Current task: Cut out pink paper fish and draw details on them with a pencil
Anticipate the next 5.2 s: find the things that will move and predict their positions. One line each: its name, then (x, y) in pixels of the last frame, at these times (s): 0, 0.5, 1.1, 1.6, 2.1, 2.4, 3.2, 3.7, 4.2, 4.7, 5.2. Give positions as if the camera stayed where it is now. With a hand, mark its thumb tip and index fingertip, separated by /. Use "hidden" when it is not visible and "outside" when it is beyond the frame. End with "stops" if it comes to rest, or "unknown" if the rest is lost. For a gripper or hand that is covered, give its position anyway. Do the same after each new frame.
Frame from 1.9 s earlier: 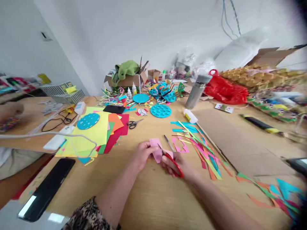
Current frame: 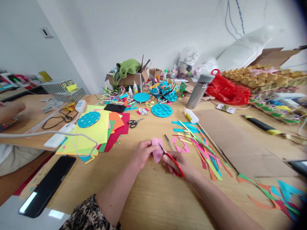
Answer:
left hand: (162, 146)/(160, 149) (162, 147)/(160, 150) (162, 148)/(160, 151) (161, 148)/(160, 151) (160, 146)/(158, 150) (160, 146)/(158, 150) (161, 147)/(158, 150) (162, 148)/(158, 151) (161, 146)/(158, 149) (160, 144)/(157, 145) (159, 143)/(156, 145)

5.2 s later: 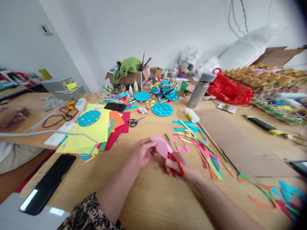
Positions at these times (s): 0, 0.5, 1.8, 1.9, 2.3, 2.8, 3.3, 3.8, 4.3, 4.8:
red-handled scissors: (170, 160) (172, 160) (176, 162) stops
pink paper fish: (161, 146) (163, 148) (167, 150) stops
left hand: (159, 142)/(157, 144) (161, 144)/(158, 145) (164, 147)/(161, 150) stops
right hand: (164, 160)/(168, 171) (159, 168)/(162, 164) (160, 166)/(168, 168) (160, 167)/(169, 169) (160, 168)/(169, 170) (160, 169)/(168, 170) (160, 170)/(168, 168) (160, 169)/(165, 166) (160, 167)/(167, 166) (160, 167)/(167, 166)

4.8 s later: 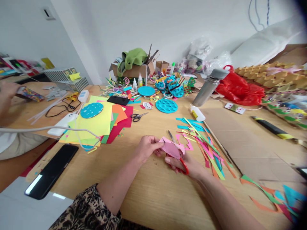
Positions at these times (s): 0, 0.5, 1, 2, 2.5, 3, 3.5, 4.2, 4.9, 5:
pink paper fish: (171, 149) (171, 148) (171, 148) (171, 149) (170, 150) (170, 151) (170, 151) (166, 153) stops
right hand: (162, 163)/(170, 163) (163, 164)/(168, 159) (162, 163)/(167, 159) (162, 165)/(164, 159) (162, 166)/(161, 156) (161, 165)/(161, 159) (162, 166)/(169, 164) (161, 162)/(175, 161) stops

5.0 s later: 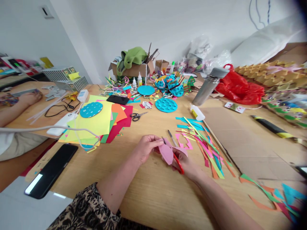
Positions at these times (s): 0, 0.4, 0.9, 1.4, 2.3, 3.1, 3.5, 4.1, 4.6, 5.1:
red-handled scissors: (176, 159) (175, 158) (172, 155) (172, 155) (172, 155) (171, 155) (171, 156) (172, 156) (173, 156) (179, 150)
pink paper fish: (166, 152) (166, 152) (162, 152) (161, 152) (159, 151) (156, 150) (155, 150) (154, 150) (154, 149) (164, 135)
left hand: (167, 142)/(163, 143) (169, 144)/(163, 145) (167, 142)/(162, 143) (167, 144)/(163, 144) (166, 143)/(163, 144) (165, 143)/(162, 144) (166, 144)/(163, 145) (165, 145)/(162, 146) (166, 144)/(163, 145) (160, 138)/(167, 138)
right hand: (162, 162)/(172, 160) (161, 162)/(170, 160) (160, 159)/(169, 161) (161, 160)/(167, 160) (161, 159)/(169, 161) (160, 160)/(169, 161) (161, 161)/(169, 163) (161, 163)/(171, 164) (162, 163)/(171, 163) (167, 150)/(175, 160)

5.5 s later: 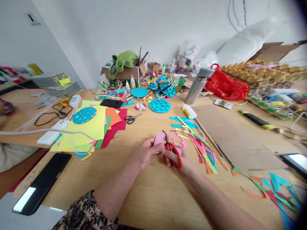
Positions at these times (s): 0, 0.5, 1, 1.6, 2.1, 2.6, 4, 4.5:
red-handled scissors: (170, 149) (166, 154) (167, 155) (169, 158) (170, 158) (172, 150) (166, 155) (166, 155)
pink paper fish: (160, 140) (152, 149) (150, 151) (149, 152) (148, 153) (154, 135) (149, 139) (149, 139)
left hand: (166, 145)/(166, 144) (161, 141)/(158, 142) (160, 144)/(158, 145) (161, 148)/(159, 149) (160, 147)/(157, 149) (157, 143)/(155, 138) (159, 143)/(158, 141) (159, 143)/(159, 140)
right hand: (159, 150)/(164, 157) (154, 158)/(163, 160) (157, 159)/(165, 164) (161, 162)/(168, 165) (161, 163)/(167, 165) (165, 146)/(169, 157) (156, 152)/(162, 162) (157, 153)/(163, 162)

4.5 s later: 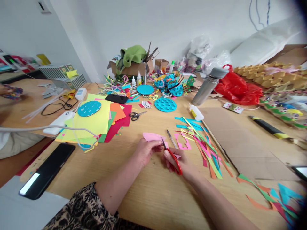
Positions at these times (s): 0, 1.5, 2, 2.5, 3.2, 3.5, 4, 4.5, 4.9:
pink paper fish: (153, 137) (154, 136) (155, 136) (154, 136) (154, 137) (154, 137) (155, 138) (159, 142) (158, 150)
left hand: (163, 142)/(163, 139) (164, 142)/(164, 140) (164, 142)/(164, 140) (164, 142)/(163, 141) (164, 142)/(164, 141) (163, 143)/(164, 141) (160, 134)/(159, 137) (160, 141)/(157, 136) (165, 141)/(161, 143)
right hand: (161, 152)/(166, 162) (162, 151)/(166, 161) (162, 152)/(167, 161) (162, 152)/(166, 161) (163, 151)/(164, 161) (162, 153)/(167, 162) (163, 153)/(168, 161) (171, 145)/(166, 157) (169, 149)/(166, 161)

